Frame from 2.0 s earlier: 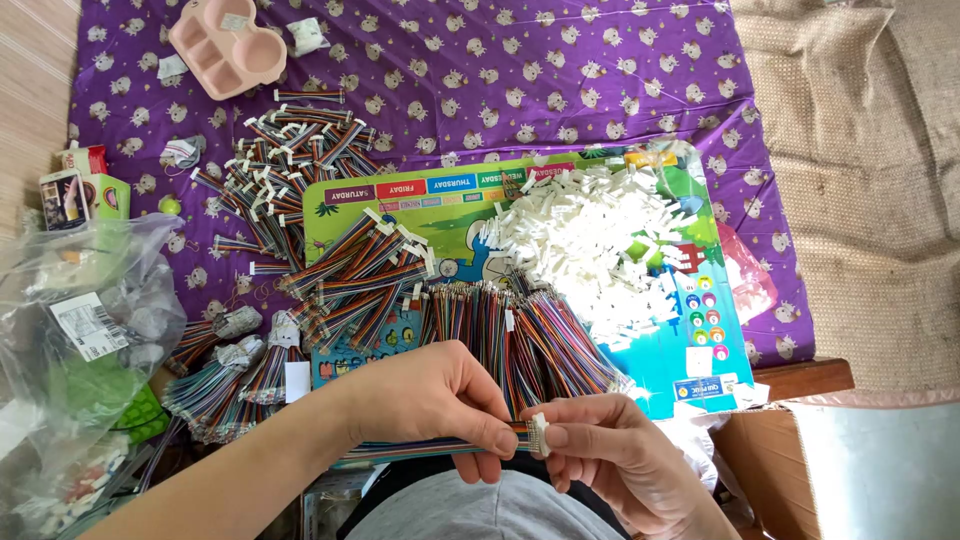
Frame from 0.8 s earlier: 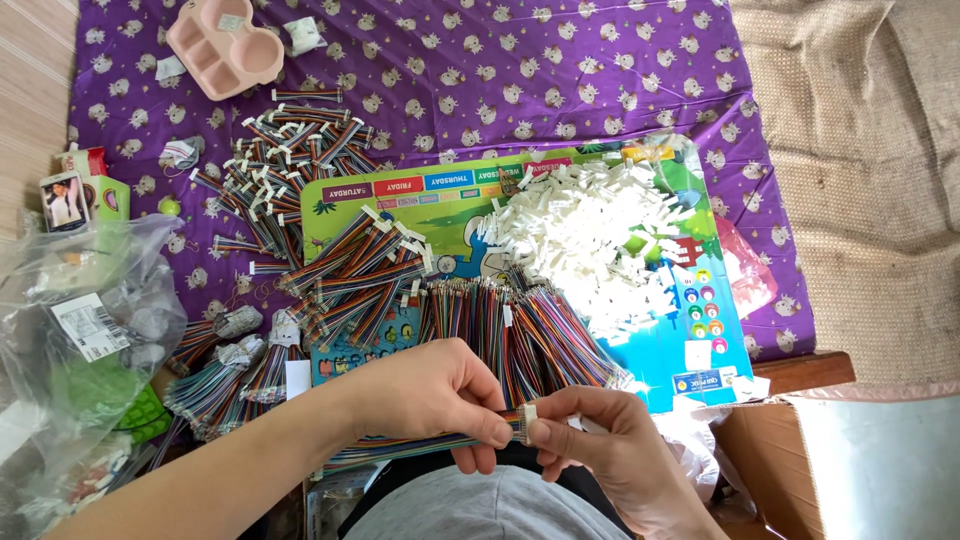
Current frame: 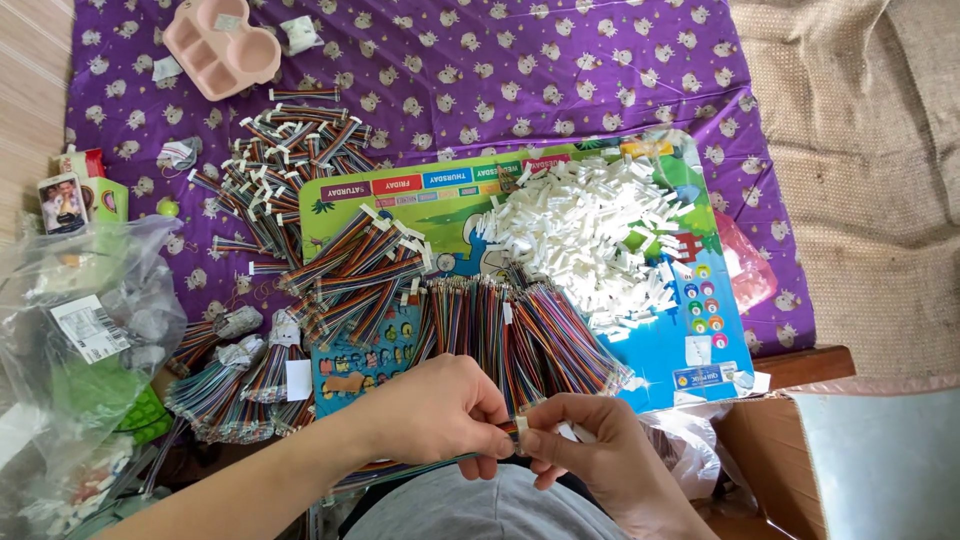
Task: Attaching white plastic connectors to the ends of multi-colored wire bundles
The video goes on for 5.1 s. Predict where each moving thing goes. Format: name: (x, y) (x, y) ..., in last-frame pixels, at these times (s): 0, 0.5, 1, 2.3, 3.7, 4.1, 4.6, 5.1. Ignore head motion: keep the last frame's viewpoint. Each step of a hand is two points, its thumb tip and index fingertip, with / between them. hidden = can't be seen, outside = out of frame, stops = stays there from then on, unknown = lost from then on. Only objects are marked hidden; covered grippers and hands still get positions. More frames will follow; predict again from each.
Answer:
multi-colored ribbon wire bundle: (423, 459) (425, 454) (438, 439) hidden hidden hidden hidden hidden
multi-colored ribbon wire bundle: hidden hidden hidden (521, 345) (479, 435) (468, 434) (473, 438) (470, 427)
left hand: (509, 451)/(495, 468) (498, 437)/(473, 471) (522, 428)/(496, 455) (531, 412)/(558, 408) (535, 389)/(527, 411) (531, 396)/(525, 416) (524, 389)/(531, 405) (517, 380)/(521, 394)
right hand: (520, 438)/(524, 441) (521, 438)/(523, 441) (525, 423)/(522, 416) (528, 420)/(539, 441) (529, 347)/(512, 362) (531, 347)/(512, 361) (534, 346)/(512, 365) (523, 337)/(516, 374)

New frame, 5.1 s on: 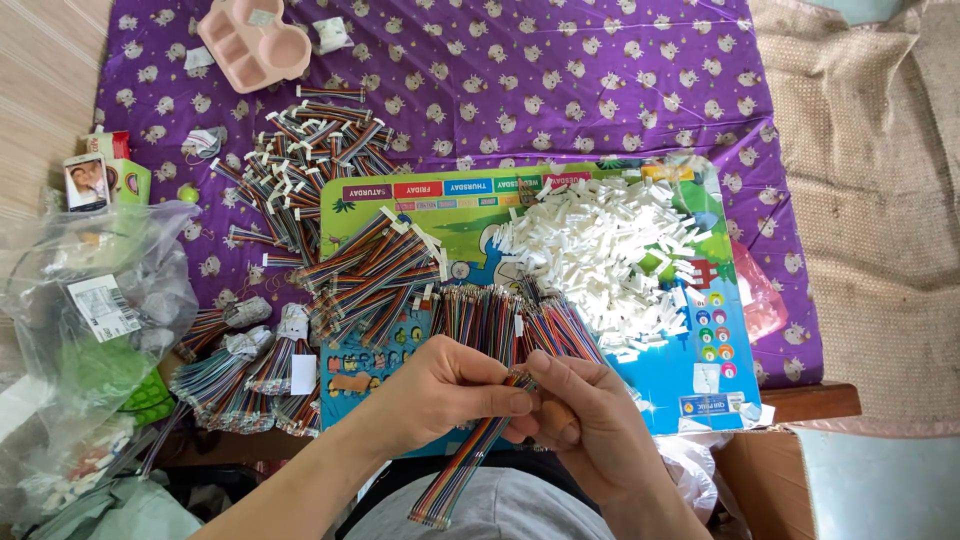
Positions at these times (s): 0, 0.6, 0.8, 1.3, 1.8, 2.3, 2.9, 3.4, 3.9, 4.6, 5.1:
multi-colored ribbon wire bundle: (478, 442) (478, 445) (475, 447) (476, 430) (460, 416) (449, 453) (456, 459) (433, 445) stops
white plastic connector: hidden hidden hidden hidden (552, 385) (540, 415) (526, 423) (538, 430) (533, 437) (528, 435) (523, 439)
left hand: (530, 400)/(532, 414) (529, 404)/(531, 419) (525, 400)/(533, 414) (534, 377)/(541, 398) (514, 377)/(521, 400) (526, 434)/(523, 457) (534, 465)/(532, 483) (515, 445)/(499, 466) (511, 449)/(494, 469) stops
right hand: (536, 356)/(526, 392) (536, 356)/(544, 402) (535, 354)/(514, 393) (546, 350)/(533, 366) (556, 386)/(548, 346) (524, 426)/(514, 428) (527, 424)/(507, 420) (541, 435)/(522, 411) (538, 441)/(519, 416) (533, 440)/(518, 417) (520, 447)/(515, 436)

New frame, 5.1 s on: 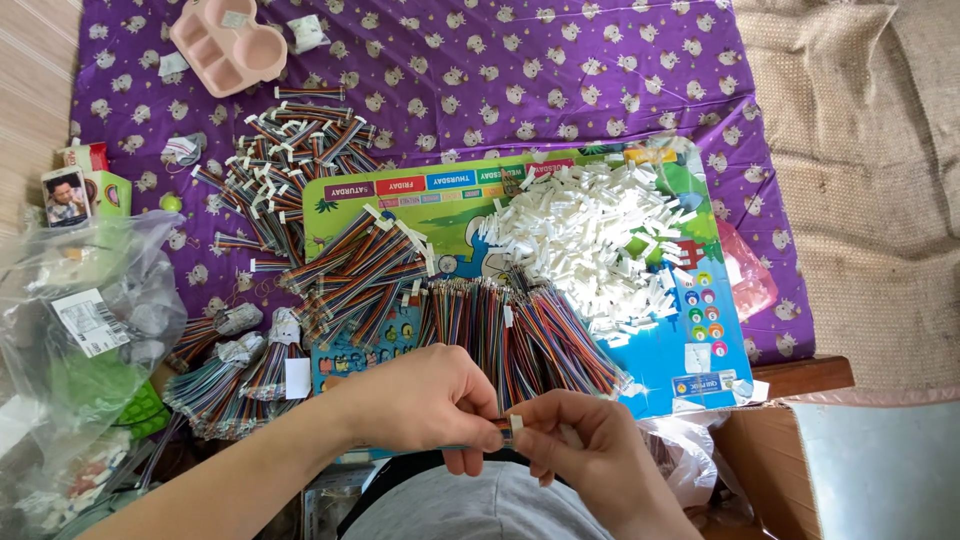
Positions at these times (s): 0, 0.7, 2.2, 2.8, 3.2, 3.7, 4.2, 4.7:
multi-colored ribbon wire bundle: hidden hidden (548, 342) (497, 359) (496, 421) (483, 418) (476, 422) (475, 400)
white plastic connector: (516, 429) (518, 409) hidden hidden hidden hidden hidden hidden
left hand: (498, 445)/(479, 461) (503, 428)/(475, 450) (570, 404)/(596, 406) (478, 272)/(499, 281) (562, 366)/(542, 396) (540, 376)/(545, 387) (537, 373)/(541, 390) (522, 355)/(531, 371)
right hand: (512, 437)/(508, 427) (512, 415)/(509, 409) (576, 405)/(578, 414) (518, 430)/(518, 461) (541, 337)/(533, 359) (555, 331)/(516, 348) (550, 335)/(509, 344) (549, 331)/(505, 334)

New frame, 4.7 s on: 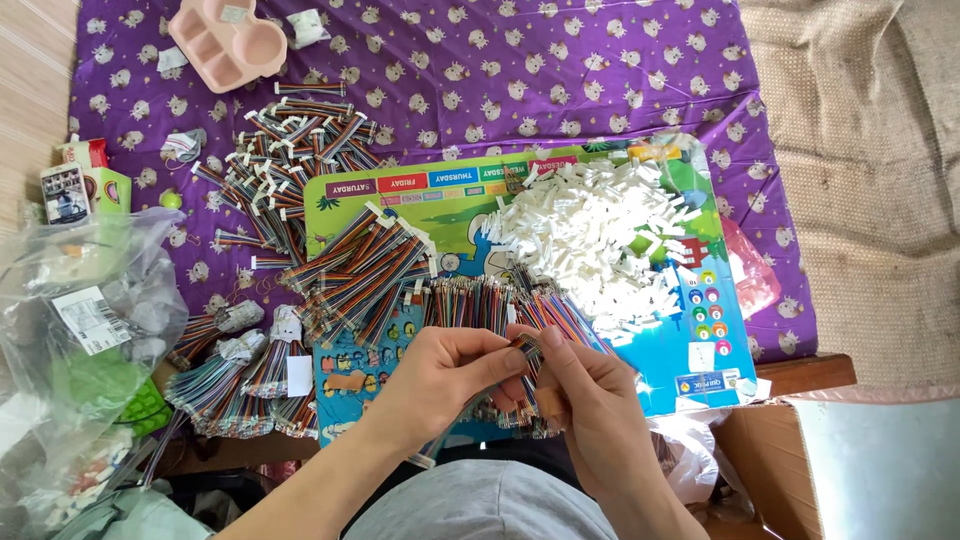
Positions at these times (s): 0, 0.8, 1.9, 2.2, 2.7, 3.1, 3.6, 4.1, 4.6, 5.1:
multi-colored ribbon wire bundle: (477, 401) (451, 433) (427, 438) (426, 440) (427, 443) (424, 445) (421, 450) (423, 456) stops
white plastic connector: hidden (528, 396) (536, 426) (535, 430) (534, 437) (531, 440) (527, 442) (526, 449) (525, 445) (512, 446)
left hand: (524, 356)/(533, 372) (525, 423)/(535, 433) (514, 437)/(498, 459) (513, 442)/(492, 460) (510, 447)/(493, 467) (510, 452)/(484, 469) (505, 458)/(473, 472) (504, 465)/(478, 480) (502, 462)/(474, 476) (496, 460)/(472, 479)
right hand: (551, 331)/(507, 334) (542, 389)/(528, 379) (541, 429)/(523, 404) (542, 433)/(522, 410) (541, 442)/(520, 417) (538, 444)/(520, 420) (532, 445)/(516, 421) (534, 445)/(515, 427) (532, 445)/(518, 426) (504, 452)/(507, 445)

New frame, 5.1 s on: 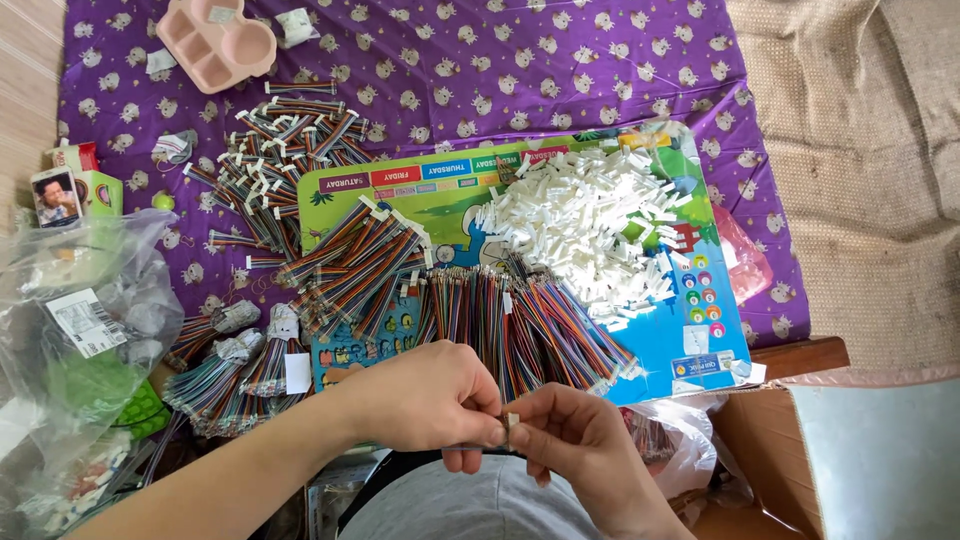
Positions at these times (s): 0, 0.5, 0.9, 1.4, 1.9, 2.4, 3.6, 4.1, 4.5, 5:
multi-colored ribbon wire bundle: (420, 441) (426, 439) (449, 418) (442, 415) (354, 264) hidden hidden hidden hidden hidden
multi-colored ribbon wire bundle: hidden hidden hidden hidden hidden hidden (582, 334) (525, 304) (481, 277) (477, 275)
white plastic connector: (513, 426) (512, 421) (524, 402) (519, 401) (398, 246) hidden hidden hidden hidden hidden
handful of white plastic connectors: hidden hidden hidden hidden hidden (616, 258) (613, 268) (610, 289) (577, 394) (557, 368)
left hand: (498, 438)/(475, 457) (496, 430)/(466, 460) (501, 419)/(469, 437) (503, 407)/(484, 427) (374, 257)/(379, 271) (391, 305)/(396, 299) (605, 395)/(571, 396) (494, 285)/(524, 301) (500, 336)/(491, 314) (513, 341)/(525, 324)
right hand: (506, 432)/(509, 426) (505, 425)/(503, 419) (524, 404)/(514, 391) (523, 402)/(510, 389) (622, 278)/(647, 256) (603, 253)/(608, 255) (634, 214)/(612, 246) (598, 249)/(585, 247) (540, 354)/(536, 376) (512, 355)/(506, 370)

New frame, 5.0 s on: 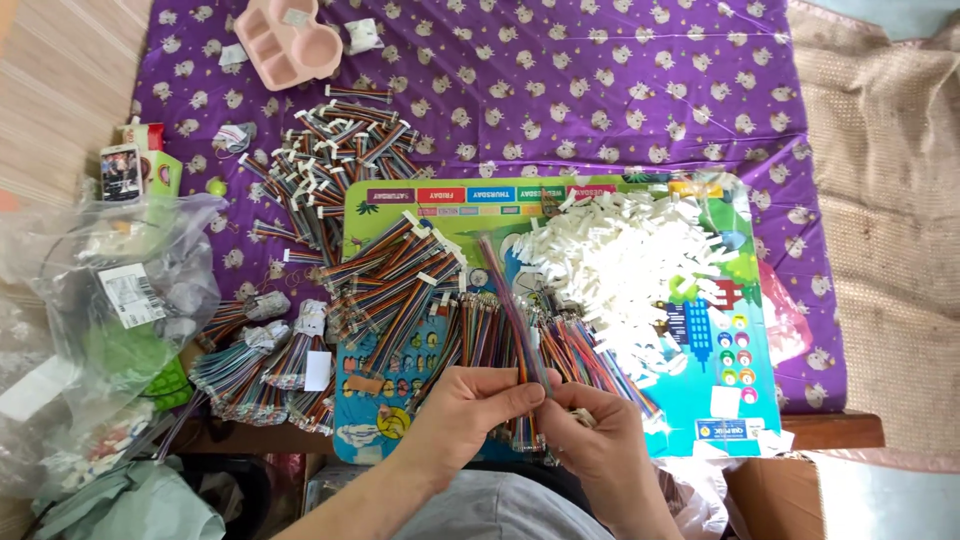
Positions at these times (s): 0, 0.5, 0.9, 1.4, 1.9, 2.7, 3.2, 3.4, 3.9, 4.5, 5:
multi-colored ribbon wire bundle: (513, 315) (513, 351) (508, 431) (496, 432) (489, 443) (472, 433) (483, 467) (465, 448) (449, 446) (438, 447) (438, 442)
handful of white plastic connectors: (582, 422) (588, 439) (625, 387) (610, 396) (602, 423) (580, 421) (566, 415) (565, 430) (576, 443) (601, 442) (602, 443)
white plastic connector: hidden hidden hidden hidden hidden hidden hidden (532, 392) (527, 409) (542, 426) (539, 431)
left hand: (543, 392)/(557, 374) (520, 322)/(538, 333) (572, 381)/(565, 407) (555, 396)/(563, 401) (547, 407)/(558, 410) (529, 402)/(539, 417) (542, 445)/(556, 442) (520, 418)/(529, 430) (522, 440)/(530, 453) (510, 455)/(498, 472) (513, 449)/(497, 464)
right hand: (537, 401)/(529, 416) (538, 429)/(538, 453) (577, 352)/(550, 344) (560, 357)/(552, 375) (556, 367)/(544, 381) (581, 388)/(542, 362) (553, 371)/(550, 350) (542, 387)/(530, 377) (536, 420)/(519, 407) (547, 425)/(534, 407) (541, 431)/(529, 412)

